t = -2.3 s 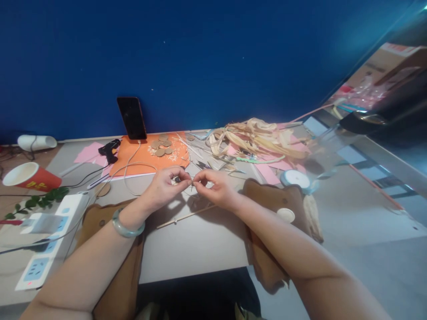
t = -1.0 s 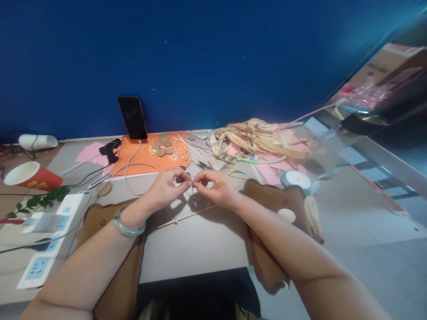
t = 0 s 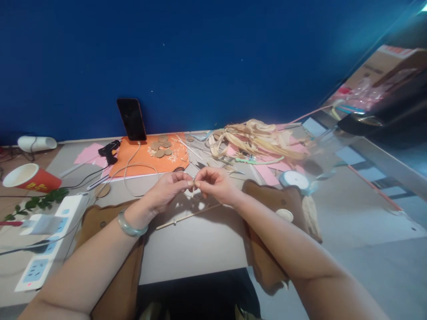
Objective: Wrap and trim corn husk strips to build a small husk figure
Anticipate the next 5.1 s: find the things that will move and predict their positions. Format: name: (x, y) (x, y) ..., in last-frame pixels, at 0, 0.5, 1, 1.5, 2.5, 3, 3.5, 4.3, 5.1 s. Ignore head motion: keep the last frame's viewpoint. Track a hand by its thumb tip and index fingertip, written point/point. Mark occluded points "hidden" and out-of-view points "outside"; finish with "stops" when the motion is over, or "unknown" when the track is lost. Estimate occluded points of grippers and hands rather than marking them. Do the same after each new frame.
left hand: (196, 183)/(191, 186) (193, 184)/(189, 186) (190, 191)/(189, 191) (192, 189)/(189, 190) (194, 185)/(190, 186) (194, 183)/(189, 185) stops
right hand: (193, 183)/(197, 183) (193, 185)/(195, 185) (193, 190)/(193, 191) (194, 189)/(194, 191) (195, 185)/(195, 186) (196, 183)/(199, 183) (194, 184)/(196, 183) (195, 185)/(197, 185) (197, 177)/(200, 179)

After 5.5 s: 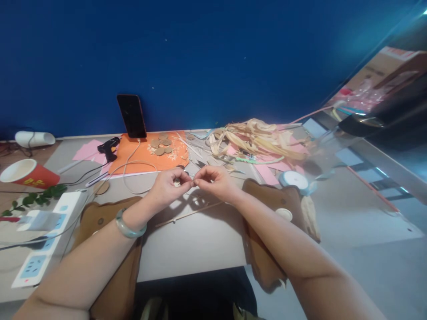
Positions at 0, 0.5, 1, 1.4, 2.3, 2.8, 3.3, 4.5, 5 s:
left hand: (192, 182)/(189, 184) (193, 180)/(188, 181) (194, 179)/(190, 181) (195, 179)/(190, 183) (193, 181)/(189, 183) (195, 179)/(190, 181) (193, 171)/(191, 176) (195, 177)/(192, 179) (191, 175)/(187, 179)
right hand: (194, 182)/(195, 181) (196, 177)/(198, 178) (196, 178)/(196, 180) (195, 179)/(196, 180) (195, 181)/(196, 183) (195, 178)/(195, 180) (194, 179)/(191, 179) (195, 173)/(196, 176) (195, 176)/(199, 176)

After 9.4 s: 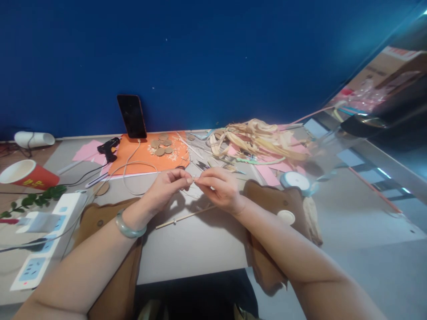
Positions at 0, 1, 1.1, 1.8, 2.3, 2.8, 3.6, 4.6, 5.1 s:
small thin corn husk piece: (193, 180) (195, 180) (194, 180) (195, 181) (194, 185) (193, 185) (193, 180) (194, 184) (195, 190)

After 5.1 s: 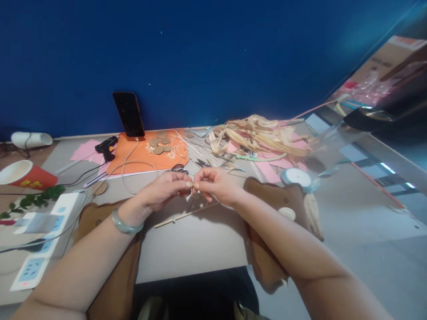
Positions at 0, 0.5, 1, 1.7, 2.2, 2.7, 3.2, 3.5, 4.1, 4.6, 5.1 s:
left hand: (195, 184)/(191, 189) (188, 183)/(192, 183) (189, 185)/(192, 187) (190, 184)/(191, 185) (190, 186)/(193, 188) (190, 185)/(194, 186) (193, 185)/(193, 188) (188, 179)/(187, 178) (192, 180)/(190, 182) stops

